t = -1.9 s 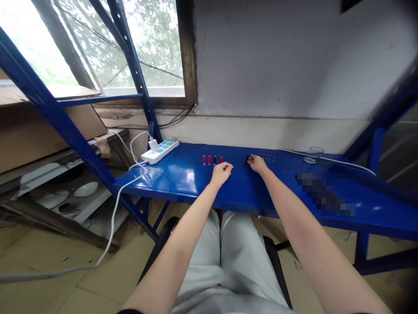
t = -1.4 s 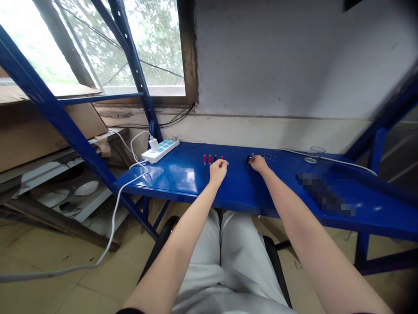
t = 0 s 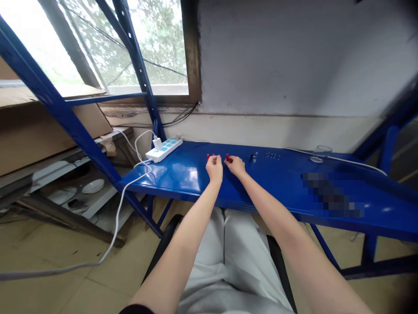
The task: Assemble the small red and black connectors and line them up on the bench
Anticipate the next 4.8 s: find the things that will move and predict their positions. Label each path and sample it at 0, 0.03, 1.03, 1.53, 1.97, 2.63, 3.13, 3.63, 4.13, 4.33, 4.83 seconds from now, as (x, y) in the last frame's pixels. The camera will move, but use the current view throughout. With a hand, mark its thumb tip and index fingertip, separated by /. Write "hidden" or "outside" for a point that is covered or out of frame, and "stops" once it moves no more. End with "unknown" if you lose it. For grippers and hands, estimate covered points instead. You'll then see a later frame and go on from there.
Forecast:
red connector: (228, 158) (229, 158) (235, 161) (225, 160) (233, 163) (257, 161) (252, 160) stops
right hand: (226, 162)/(226, 162) (227, 162)/(227, 162) (241, 158)/(240, 166) (236, 163)/(234, 163) (231, 166)/(231, 167) (252, 162)/(253, 163) (251, 162)/(252, 164) (254, 164)/(255, 166) (252, 164)/(254, 166) (228, 165)/(230, 164) (216, 165)/(219, 163)

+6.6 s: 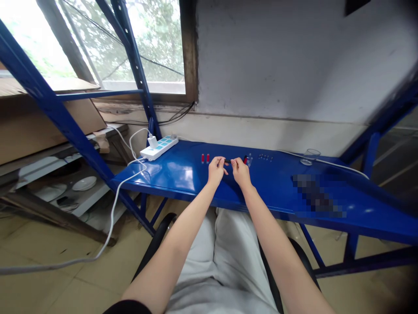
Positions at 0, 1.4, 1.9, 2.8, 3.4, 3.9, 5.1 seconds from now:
black connector: (227, 163) (224, 159) (218, 158) (244, 162) stops
left hand: (224, 158)/(225, 160) (226, 159)/(225, 159) (221, 157)/(218, 159) (247, 164)/(245, 165) (246, 167)/(243, 167) (240, 169)/(238, 165) (189, 160)/(188, 157)
right hand: (233, 160)/(231, 164) (230, 164)/(227, 162) (232, 166)/(230, 165) (249, 167)/(250, 169) (249, 168)/(250, 169) (251, 167)/(254, 167) (208, 163)/(209, 164)

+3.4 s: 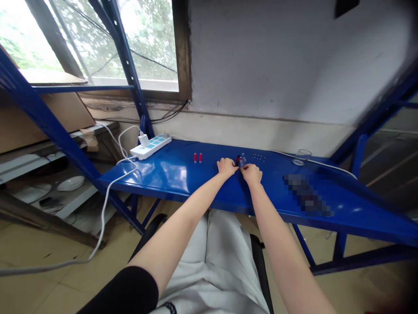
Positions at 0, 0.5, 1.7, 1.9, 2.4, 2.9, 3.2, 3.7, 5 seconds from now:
red connector: (201, 157) (201, 157) (201, 157) (201, 158) (201, 158) (201, 157) (211, 151) (204, 160) (230, 166)
left hand: (238, 167)/(236, 167) (232, 169)/(230, 165) (180, 159)/(180, 156) (182, 159)/(182, 156) (181, 160)/(180, 157) (183, 160)/(183, 157) (199, 160)/(200, 159) (207, 162)/(209, 165) (231, 169)/(229, 168)
right hand: (242, 168)/(242, 169) (244, 167)/(247, 167) (201, 162)/(202, 164) (204, 164)/(204, 165) (203, 159)/(206, 154) (204, 157)/(202, 157) (209, 150)/(207, 149) (208, 158)/(209, 156) (253, 166)/(254, 164)

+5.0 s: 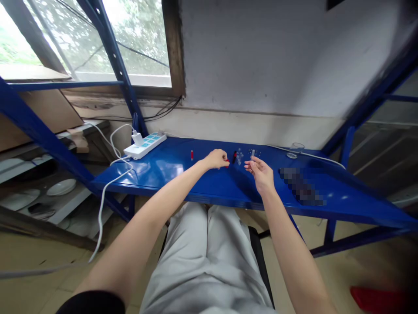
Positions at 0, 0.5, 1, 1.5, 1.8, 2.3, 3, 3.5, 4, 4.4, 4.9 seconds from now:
red connector: (192, 154) (192, 154) (192, 154) (192, 154) (192, 154) (192, 154) (199, 158) (205, 162) (204, 157) (208, 155) (199, 153)
left hand: (229, 164)/(226, 164) (234, 165)/(232, 165) (235, 166)/(232, 167) (210, 150)/(209, 141) (197, 154)/(195, 149) (184, 144)/(185, 146) (204, 149)/(203, 157) (200, 148)/(202, 158) unknown
right hand: (250, 161)/(251, 159) (241, 165)/(243, 165) (240, 167)/(241, 167) (240, 166)/(247, 162) (228, 154)/(231, 152) (212, 158)/(211, 156) (211, 161)/(210, 161) (205, 162)/(206, 168) (209, 160)/(209, 163) (212, 158)/(210, 158) (217, 159)/(216, 160)

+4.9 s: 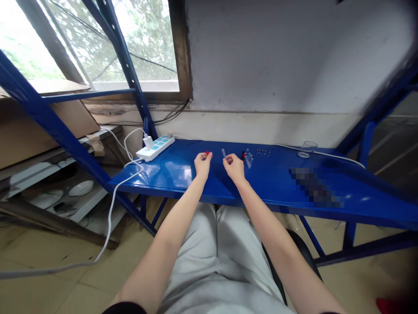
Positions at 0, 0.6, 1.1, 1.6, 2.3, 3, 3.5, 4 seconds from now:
red connector: (207, 154) (240, 165) (240, 167) (240, 165) (242, 162) (242, 163) (242, 164) (237, 158)
left hand: (212, 154)/(210, 156) (243, 168)/(240, 168) (243, 170)/(238, 168) (240, 167)/(243, 164) (238, 160)/(237, 160) (236, 159)/(236, 160) (240, 163)/(240, 163) (238, 161)/(238, 161)
right hand: (225, 160)/(225, 161) (250, 169)/(251, 170) (248, 170)/(249, 171) (248, 170)/(250, 170) (246, 170)/(247, 171) (245, 169)/(246, 171) (243, 168)/(244, 170) (240, 163)/(240, 167)

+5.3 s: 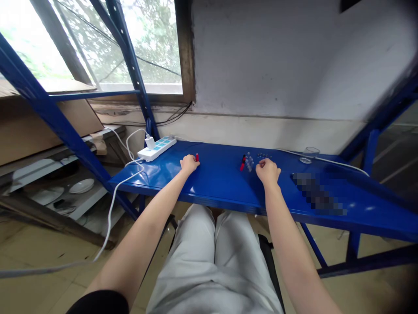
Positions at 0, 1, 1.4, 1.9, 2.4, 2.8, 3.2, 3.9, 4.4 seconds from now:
red connector: hidden (242, 168) (240, 166) (240, 163) (243, 164) (239, 166) (215, 154) (202, 159) (202, 159)
left hand: (198, 163)/(196, 164) (241, 170)/(243, 165) (239, 166)/(239, 166) (236, 163)/(236, 161) (241, 167)/(244, 160) (237, 163)/(238, 163) (214, 150)/(215, 149) (202, 155)/(203, 156) (201, 156)/(201, 155)
right hand: (260, 166)/(259, 164) (250, 172)/(251, 172) (249, 171)/(250, 172) (245, 171)/(246, 173) (242, 168)/(244, 170) (239, 170)/(239, 170) (237, 167)/(236, 166) stops

